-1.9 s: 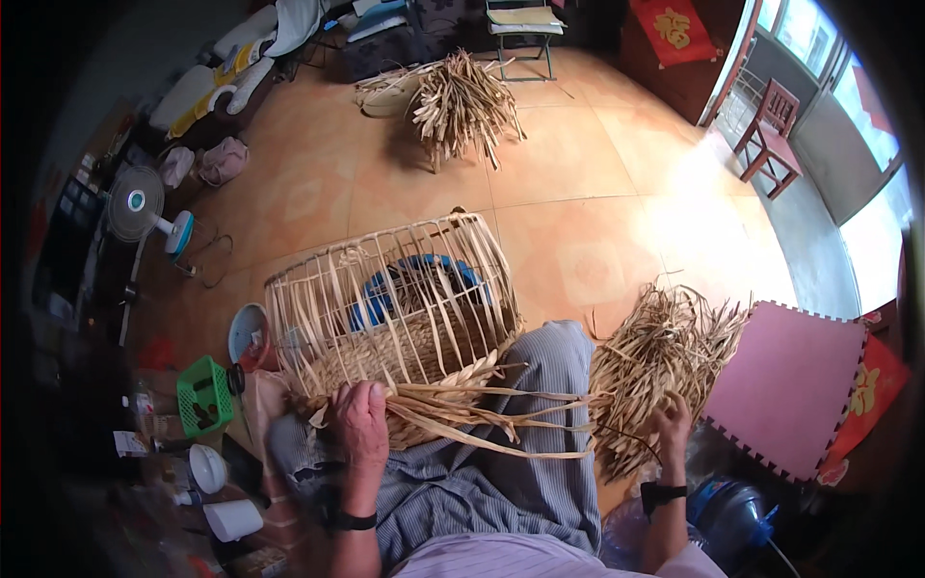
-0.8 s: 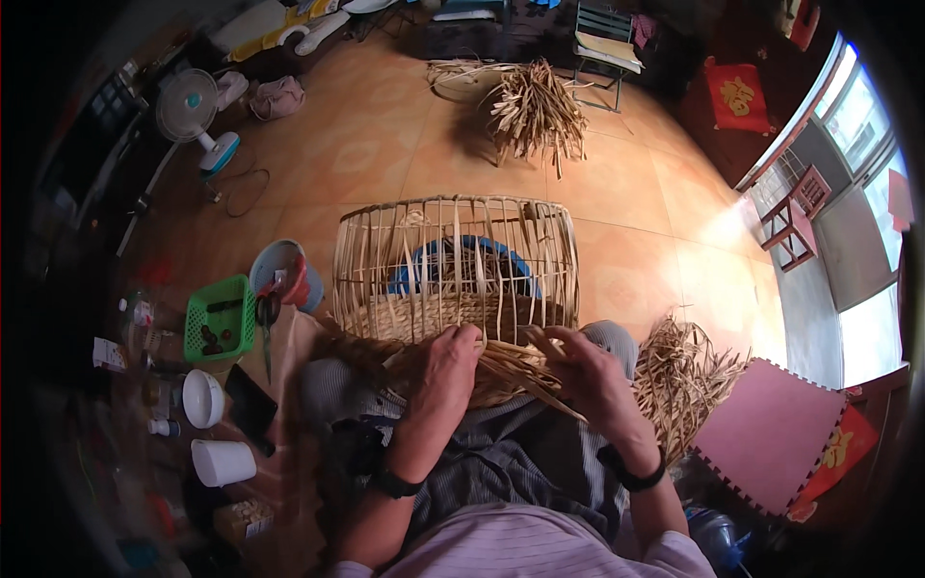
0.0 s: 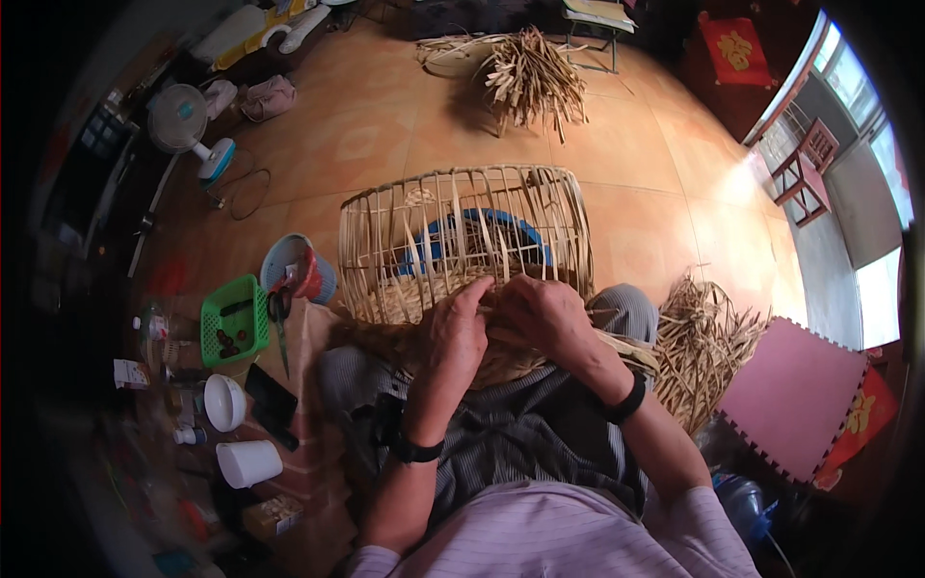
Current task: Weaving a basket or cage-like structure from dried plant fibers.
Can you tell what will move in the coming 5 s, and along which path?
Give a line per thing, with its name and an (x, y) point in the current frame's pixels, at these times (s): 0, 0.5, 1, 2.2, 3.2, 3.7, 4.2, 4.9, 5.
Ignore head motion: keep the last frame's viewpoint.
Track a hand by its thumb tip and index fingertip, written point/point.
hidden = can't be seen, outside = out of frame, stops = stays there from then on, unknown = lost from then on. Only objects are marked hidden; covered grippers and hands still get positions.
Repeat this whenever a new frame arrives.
dried fiber strand: (622, 347) (624, 337) (621, 304) (550, 322) (566, 319) (569, 319) hidden hidden hidden
left hand: (477, 315)/(484, 277) (484, 318)/(479, 297) (487, 325)/(488, 316) (486, 316)/(493, 299) (495, 317)/(501, 305) (490, 342)/(501, 320) (502, 326)/(490, 315) (495, 325)/(492, 297) (501, 329)/(494, 294)
right hand: (501, 311)/(513, 301) (522, 321)/(535, 311) (531, 316)/(536, 293) (556, 345)/(557, 328) (528, 377)/(527, 365) (556, 370)/(537, 377) (760, 310)/(759, 292) (527, 253)/(523, 263) (527, 243)/(524, 256)

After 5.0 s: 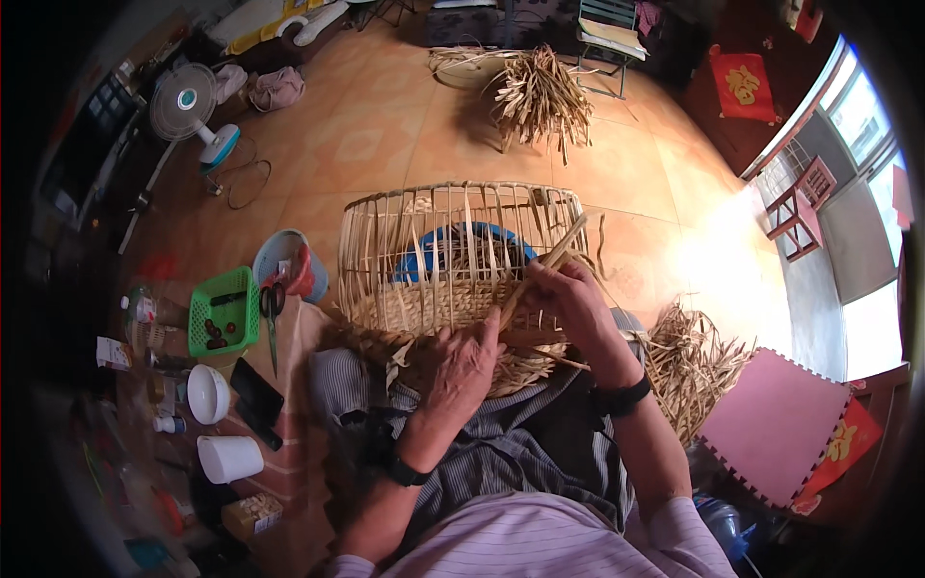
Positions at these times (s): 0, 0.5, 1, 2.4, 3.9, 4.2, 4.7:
left hand: (497, 344)/(493, 309) (490, 349)/(485, 317) (504, 362)/(494, 341) (512, 372)/(503, 323) (477, 330)/(465, 339) (455, 315)/(450, 329) (461, 346)/(475, 327)
right hand: (531, 262)/(526, 274) (500, 287)/(500, 290) (501, 314)/(501, 300) (541, 288)/(560, 297) (501, 334)/(508, 338) (533, 303)/(522, 316) (570, 344)/(548, 367)

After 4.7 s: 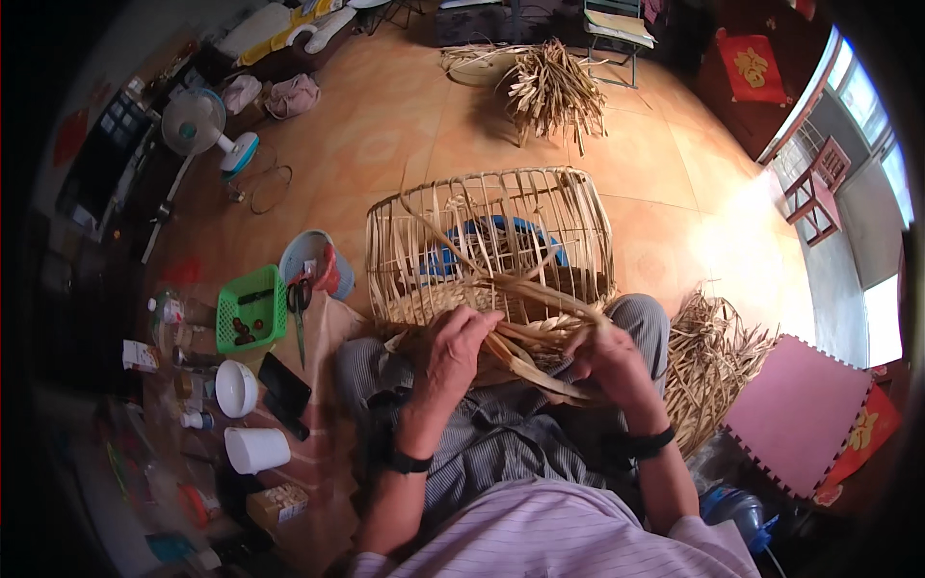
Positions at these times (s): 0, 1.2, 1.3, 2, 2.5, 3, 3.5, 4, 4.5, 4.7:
left hand: (483, 332)/(496, 313) (489, 327)/(498, 315) (486, 327)/(497, 316) (487, 329)/(497, 315) (506, 331)/(495, 316) (498, 323)/(489, 322) (496, 326)/(487, 319) (531, 349)/(498, 307) (504, 347)/(504, 330) (510, 347)/(507, 323)
right hand: (588, 327)/(567, 350) (688, 351)/(673, 351) (669, 382)/(659, 384) (511, 373)/(496, 370) (728, 257)/(714, 269) (507, 314)/(507, 300) (491, 312)/(489, 306) (490, 259)/(488, 257) (497, 300)/(494, 286) (504, 309)/(495, 281)

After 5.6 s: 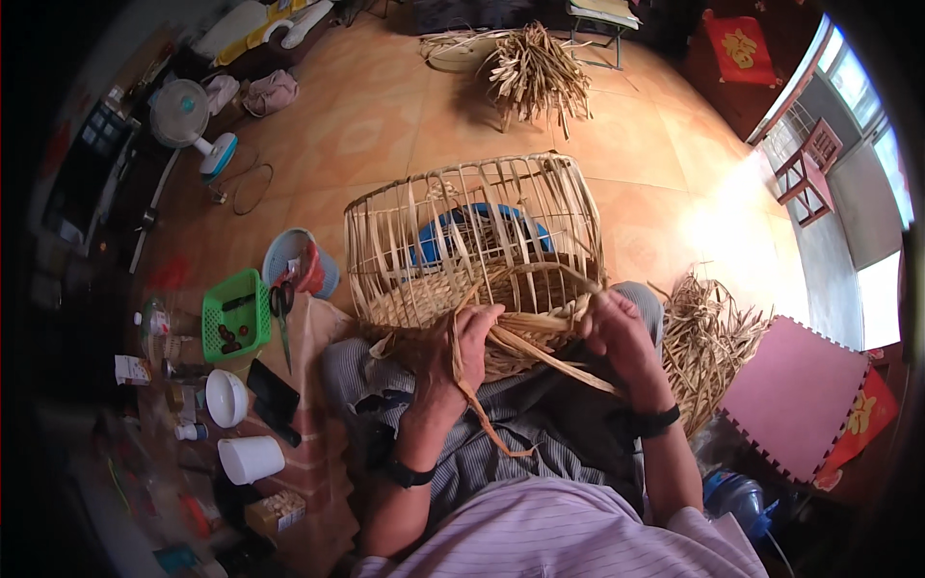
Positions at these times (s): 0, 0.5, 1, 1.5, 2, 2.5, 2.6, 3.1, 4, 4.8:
left hand: (480, 326)/(495, 304) (492, 317)/(501, 305) (492, 319)/(506, 308) (490, 315)/(507, 306) (500, 343)/(506, 314) (501, 322)/(493, 309) (500, 321)/(493, 310) (534, 344)/(500, 285) (522, 344)/(504, 303) (502, 325)/(516, 312)
right hand: (588, 292)/(572, 308) (670, 287)/(653, 291) (687, 308)/(668, 321) (638, 357)/(648, 363) (563, 426)/(559, 429) (525, 371)/(510, 351) (528, 349)/(518, 323) (513, 236)/(504, 245) (525, 293)/(521, 261) (547, 341)/(548, 339)

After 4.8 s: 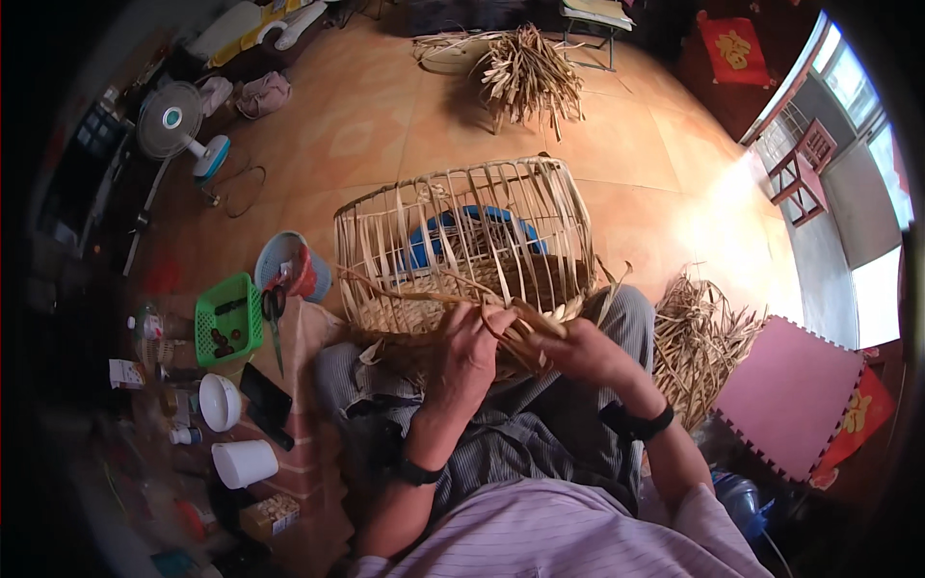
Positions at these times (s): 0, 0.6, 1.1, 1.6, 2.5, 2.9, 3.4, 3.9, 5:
left hand: (492, 329)/(505, 316) (501, 320)/(506, 302) (501, 316)/(506, 304) (500, 314)/(508, 304) (510, 343)/(517, 313) (512, 330)/(503, 314) (512, 326)/(504, 306) (511, 337)/(500, 292) (520, 351)/(521, 303)
right hand: (538, 344)/(538, 343) (696, 301)/(667, 299) (605, 354)/(609, 353) (551, 380)/(565, 375) (745, 323)/(711, 327) (822, 314)/(822, 275) (549, 315)/(543, 307) (508, 259)/(508, 259) (581, 321)/(582, 311)

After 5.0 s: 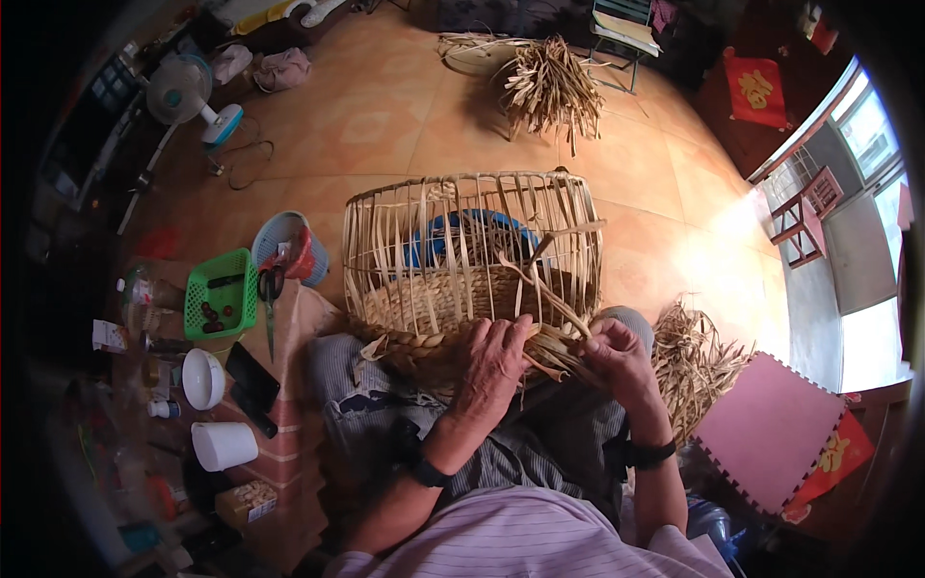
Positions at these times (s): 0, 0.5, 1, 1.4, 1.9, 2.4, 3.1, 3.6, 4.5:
left hand: (520, 362)/(529, 314) (516, 359)/(526, 333) (472, 355)/(468, 324) (450, 364)/(462, 325) (461, 341)/(484, 317) (460, 323)/(480, 316) (482, 355)/(488, 321) (488, 341)/(482, 320) (502, 348)/(490, 336)
right hand: (585, 338)/(587, 328) (555, 319)/(567, 331) (531, 276)/(525, 293) (509, 352)/(522, 358) (545, 380)/(545, 395) (701, 337)/(690, 327) (549, 392)/(535, 401) (498, 335)/(500, 337) (485, 299)/(474, 287)

